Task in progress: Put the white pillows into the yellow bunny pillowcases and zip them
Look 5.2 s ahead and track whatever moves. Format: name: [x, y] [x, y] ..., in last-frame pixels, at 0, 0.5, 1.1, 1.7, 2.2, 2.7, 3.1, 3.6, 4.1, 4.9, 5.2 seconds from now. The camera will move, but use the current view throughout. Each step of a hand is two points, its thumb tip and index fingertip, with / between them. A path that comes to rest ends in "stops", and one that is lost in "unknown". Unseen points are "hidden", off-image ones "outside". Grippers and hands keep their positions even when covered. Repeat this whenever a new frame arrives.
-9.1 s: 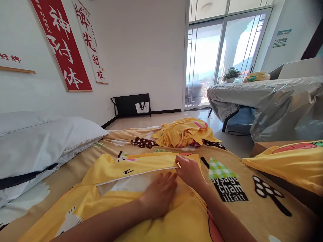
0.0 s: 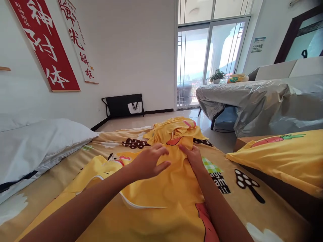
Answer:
yellow bunny pillowcase: [141, 196] [148, 192] [146, 192] [145, 192] [146, 193] [145, 192] [145, 192] [145, 193] stops
left hand: [169, 166]/[165, 165] [181, 149]/[171, 147] [180, 148]/[176, 147] [171, 143]/[168, 144] [179, 151]/[176, 154] [177, 148]/[176, 151] [172, 147]/[171, 151] [174, 149]/[172, 151] [175, 146]/[172, 150] [177, 147]/[174, 152] [180, 149]/[172, 151]
right hand: [179, 145]/[179, 143] [183, 152]/[182, 151] [181, 149]/[180, 151] [180, 148]/[179, 145] [182, 147]/[180, 142] [181, 148]/[177, 143] [175, 154]/[172, 148] [172, 156]/[170, 152] [177, 150]/[175, 150] [181, 147]/[179, 149] [181, 149]/[179, 149]

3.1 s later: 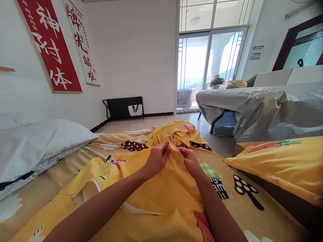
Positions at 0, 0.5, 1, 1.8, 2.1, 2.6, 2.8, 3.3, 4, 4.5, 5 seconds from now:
yellow bunny pillowcase: [142, 195] [143, 196] [143, 196] [145, 196] [145, 195] [145, 195] [144, 195] [147, 196] [146, 196] [142, 192] [129, 196]
left hand: [170, 150]/[170, 154] [172, 152]/[170, 154] [173, 149]/[171, 153] [175, 149]/[172, 155] [178, 152]/[170, 154] [179, 153]/[166, 151] [178, 151]/[164, 149] [178, 152]/[170, 150] [169, 153]/[164, 155] [154, 146]/[149, 149] [112, 143]/[110, 152]
right hand: [173, 156]/[171, 151] [171, 159]/[168, 155] [175, 153]/[173, 153] [179, 150]/[177, 152] [179, 152]/[177, 152] [180, 154]/[176, 155] [181, 155]/[188, 165] [185, 159]/[186, 164] [182, 149]/[180, 145] [177, 141]/[180, 148] [172, 119]/[180, 127]

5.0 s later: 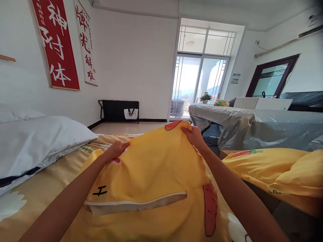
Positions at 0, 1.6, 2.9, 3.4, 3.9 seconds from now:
yellow bunny pillowcase: [149, 188] [141, 185] [119, 189] [127, 180] [125, 179]
white pillow insert: [124, 208] [120, 231] [105, 209] [133, 165] [133, 165]
left hand: [131, 144]/[127, 152] [88, 150]/[90, 154] [54, 155]/[56, 159] [150, 159]/[151, 161] [172, 180]/[172, 176]
right hand: [183, 129]/[188, 135] [199, 120]/[195, 119] [171, 139]/[169, 141] [165, 154]/[164, 155] [165, 157]/[165, 154]

